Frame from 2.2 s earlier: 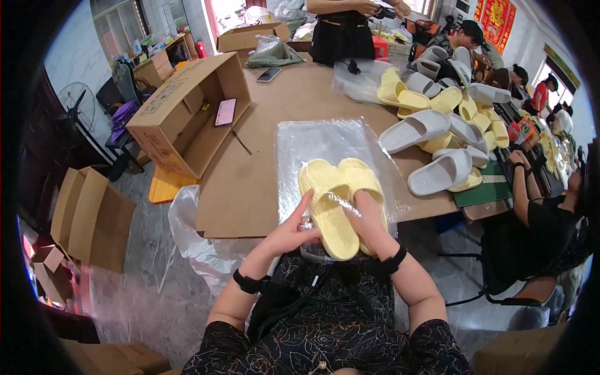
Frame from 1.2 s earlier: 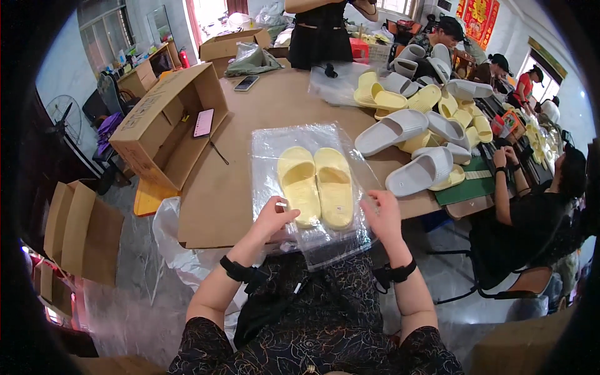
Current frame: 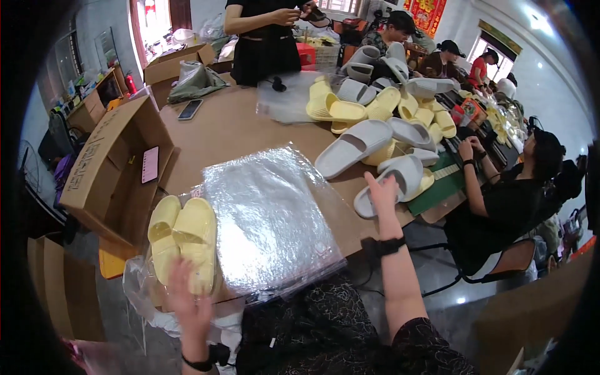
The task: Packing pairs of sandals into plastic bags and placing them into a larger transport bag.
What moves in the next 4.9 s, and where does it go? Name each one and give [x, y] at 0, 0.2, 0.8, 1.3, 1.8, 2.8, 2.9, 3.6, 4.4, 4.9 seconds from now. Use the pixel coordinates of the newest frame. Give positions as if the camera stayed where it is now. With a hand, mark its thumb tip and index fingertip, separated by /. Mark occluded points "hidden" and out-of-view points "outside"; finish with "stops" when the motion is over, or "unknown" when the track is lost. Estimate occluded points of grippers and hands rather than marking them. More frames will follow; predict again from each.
pair of grey sandals: [371, 167] [371, 162] [382, 172] [393, 243] [392, 255] [401, 251] [401, 251] [346, 295] [352, 282] [310, 256]
clear plastic bag: [272, 220] [272, 220] [272, 220] [278, 224] [279, 223] [281, 223] [282, 223] [282, 226] [289, 231] [299, 240]
left hand: [204, 283]/[193, 264] [287, 287]/[285, 262] [294, 268]/[292, 249] [295, 254]/[292, 251] [307, 259]/[300, 247] [313, 274]/[314, 258] [313, 273]/[313, 260] [310, 247]/[311, 242] [315, 260]/[318, 254] [332, 268]/[340, 255]
right hand: [366, 174]/[389, 175] [355, 152]/[385, 160] [399, 165]/[400, 164] [410, 237]/[408, 225] [406, 251]/[406, 238] [415, 250]/[415, 237] [415, 250]/[415, 238] [356, 310]/[355, 295] [355, 285]/[358, 273] [322, 257]/[329, 253]

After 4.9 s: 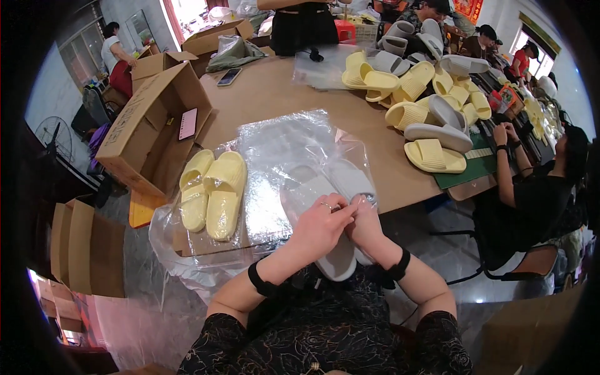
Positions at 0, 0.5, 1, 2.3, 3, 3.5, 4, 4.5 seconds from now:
pair of grey sandals: [330, 211] [321, 201] [315, 170] [246, 147] [187, 176] stops
clear plastic bag: [317, 186] [308, 180] [315, 183] [250, 161] [187, 191] stops
pair of yellow sandals: [435, 156] [435, 156] [435, 156] [435, 156] [435, 158] [417, 120] [337, 153] [339, 163]
left hand: [348, 221]/[358, 209] [333, 220]/[345, 207] [336, 254]/[350, 240] [235, 142]/[229, 146] [162, 183]/[170, 183] [283, 248]/[277, 218] [303, 247]/[295, 217] [303, 246]/[298, 216]
right hand: [342, 215]/[350, 211] [333, 206]/[341, 200] [317, 165]/[327, 161] [356, 205]/[357, 202] [438, 156]/[444, 152] [430, 112]/[425, 116] [354, 165]/[351, 155] [357, 171]/[356, 147]

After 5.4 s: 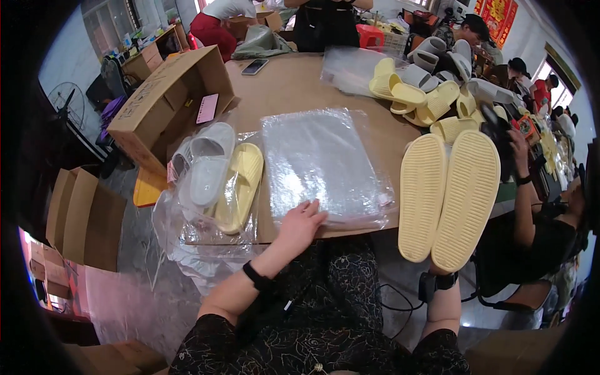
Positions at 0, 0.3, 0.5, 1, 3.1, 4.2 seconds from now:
pair of yellow sandals: [449, 197] [450, 218] [444, 221] [403, 242] [361, 220] [334, 176]
clear plastic bag: [323, 169] [323, 169] [333, 169] [329, 172] [330, 170] [336, 182]
left hand: [315, 225]/[324, 212] [335, 236]/[335, 210] [332, 223]/[336, 205] [333, 207]/[330, 206] [353, 214]/[357, 208] [359, 247]/[364, 242]
right hand: [452, 248]/[447, 237] [446, 178]/[441, 167] [447, 224]/[445, 213] [414, 244]/[420, 229] [357, 217]/[366, 217] [337, 171]/[346, 175]

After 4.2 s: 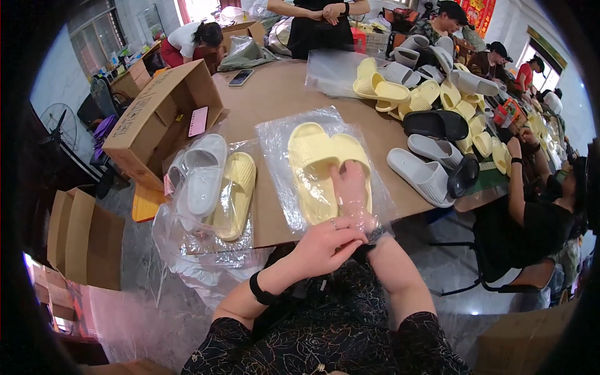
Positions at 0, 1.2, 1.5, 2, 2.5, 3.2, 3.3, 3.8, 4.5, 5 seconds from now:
pair of yellow sandals: [328, 176] [325, 163] [279, 141] [203, 154] [198, 156] stops
clear plastic bag: [328, 180] [327, 179] [281, 161] [203, 171] [195, 173] stops
pair of black sandals: [448, 146] [448, 146] [448, 146] [448, 146] [448, 146] [452, 145] [452, 141] [442, 118] [355, 161] [353, 168]
left hand: [357, 241]/[361, 236] [320, 153]/[316, 154] [259, 119]/[255, 124] [195, 146]/[186, 150] [172, 163]/[172, 163] [311, 260]/[310, 231] [324, 260]/[327, 235] [322, 236]/[322, 210] stops
right hand: [330, 171]/[340, 175] [368, 206]/[366, 199] [370, 203]/[369, 197] [370, 204]/[370, 198] [422, 179]/[424, 175] [449, 174]/[458, 175] [457, 171]/[460, 172] [482, 146]/[477, 138] [356, 190]/[368, 180] [345, 165]/[364, 152]

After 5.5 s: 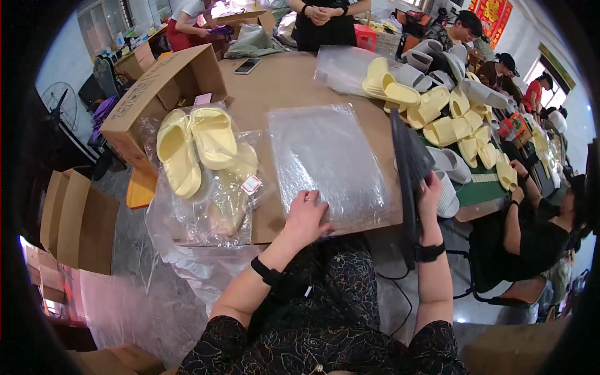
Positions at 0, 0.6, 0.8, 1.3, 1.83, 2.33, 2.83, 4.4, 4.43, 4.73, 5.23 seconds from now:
pair of black sandals: [411, 183] [436, 231] [406, 233] [411, 236] [372, 263] [365, 241] [358, 222] [333, 165] [333, 164] [337, 159] [311, 105]
clear plastic bag: [328, 169] [327, 166] [325, 167] [325, 164] [331, 168] [332, 170] [328, 165] [333, 179] [333, 178] [333, 173] [314, 122]
left hand: [330, 226]/[327, 206] [335, 204]/[334, 203] [327, 191]/[327, 196] [334, 211]/[331, 204] [336, 202]/[336, 198] [358, 212]/[361, 206] [339, 197]/[341, 190] [342, 156]/[324, 157] [343, 157]/[325, 158] [340, 151]/[332, 150] [302, 82]/[291, 80]
right hand: [418, 176]/[420, 171] [441, 234]/[443, 222] [418, 248]/[424, 231] [420, 248]/[425, 241] [374, 264]/[385, 262] [369, 239]/[380, 238] [363, 217]/[374, 219] [380, 194]/[381, 185] [375, 199]/[375, 190] [367, 204]/[370, 192] [372, 204]/[373, 196]

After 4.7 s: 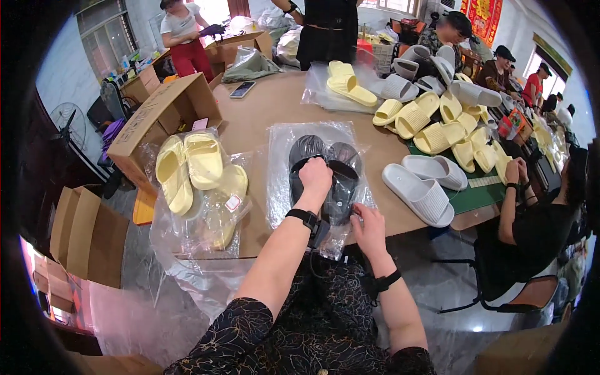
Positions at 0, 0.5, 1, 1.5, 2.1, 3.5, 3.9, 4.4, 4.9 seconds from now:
pair of black sandals: [325, 176] [285, 127] [175, 156] [193, 158] [199, 146] stops
clear plastic bag: [323, 190] [285, 144] [176, 172] [190, 175] [192, 167] stops
left hand: [328, 168]/[320, 168] [272, 107]/[264, 105] [175, 144]/[164, 146] [188, 150]/[181, 152] [162, 159]/[169, 154] [369, 241]/[384, 216] [359, 240]/[372, 213] [361, 237]/[372, 212] [454, 289]/[470, 256]
right hand: [354, 218]/[357, 207] [360, 218]/[361, 210] [359, 218]/[361, 210] [359, 218]/[362, 209] [300, 218]/[301, 206] [444, 251]/[445, 248] [541, 307]/[547, 312] unknown

